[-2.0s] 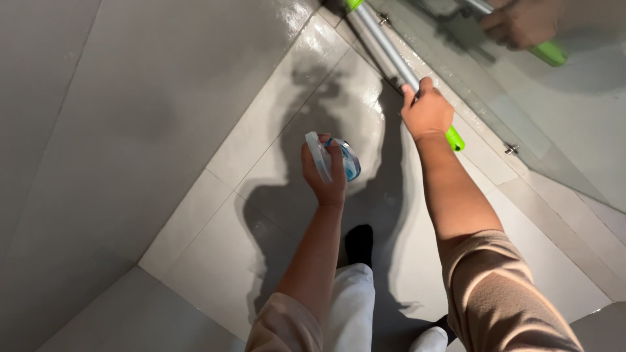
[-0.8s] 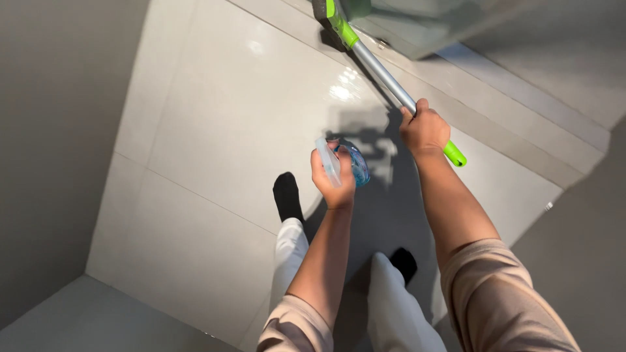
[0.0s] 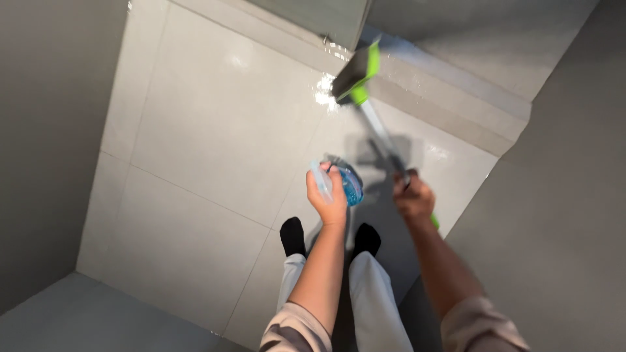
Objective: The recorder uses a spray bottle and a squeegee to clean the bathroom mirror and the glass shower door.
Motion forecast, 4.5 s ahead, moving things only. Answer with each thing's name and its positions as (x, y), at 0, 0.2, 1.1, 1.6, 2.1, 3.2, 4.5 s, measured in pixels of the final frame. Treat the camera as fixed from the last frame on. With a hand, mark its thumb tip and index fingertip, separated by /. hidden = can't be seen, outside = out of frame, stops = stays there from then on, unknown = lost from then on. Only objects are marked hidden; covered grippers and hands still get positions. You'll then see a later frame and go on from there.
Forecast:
spray bottle of blue cleaner: (340, 182) (325, 211) (234, 205) (219, 158) (283, 175) hidden hidden
green and silver squeegee: (377, 127) (332, 159) (268, 9) outside outside hidden hidden
left hand: (333, 169)/(328, 167) (315, 194)/(310, 192) (212, 174)/(200, 169) (191, 122)/(179, 115) (249, 108)/(234, 101) unknown
right hand: (398, 173)/(407, 174) (366, 201)/(379, 197) (321, 75)/(354, 83) (344, 14)/(376, 28) (485, 55)/(506, 64) unknown

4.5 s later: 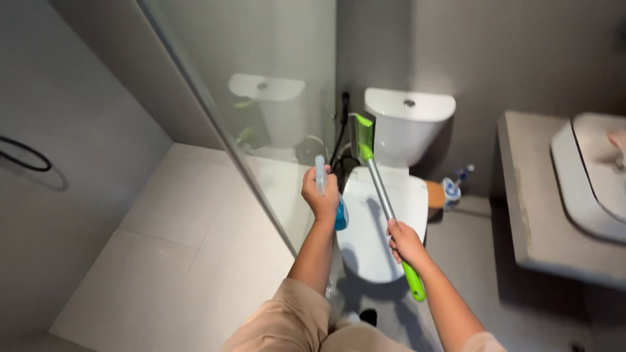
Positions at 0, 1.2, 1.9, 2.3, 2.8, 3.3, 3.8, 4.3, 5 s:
spray bottle of blue cleaner: (332, 198) (388, 172) (474, 87) (537, 9) outside (484, 17) (365, 125) (318, 137) (294, 147)
green and silver squeegee: (380, 193) (394, 147) (402, 139) (416, 139) (425, 108) (410, 70) outside outside outside
left hand: (330, 172)/(326, 166) (374, 153)/(370, 145) (477, 52)/(476, 38) outside outside outside (353, 57)/(342, 43) (297, 86)/(289, 76) (273, 104)/(265, 89)
right hand: (391, 218)/(389, 234) (412, 174)/(409, 185) (417, 171)/(414, 182) (428, 167)/(424, 181) (434, 146)/(427, 159) (419, 111)/(413, 125) outside outside (303, 33)/outside

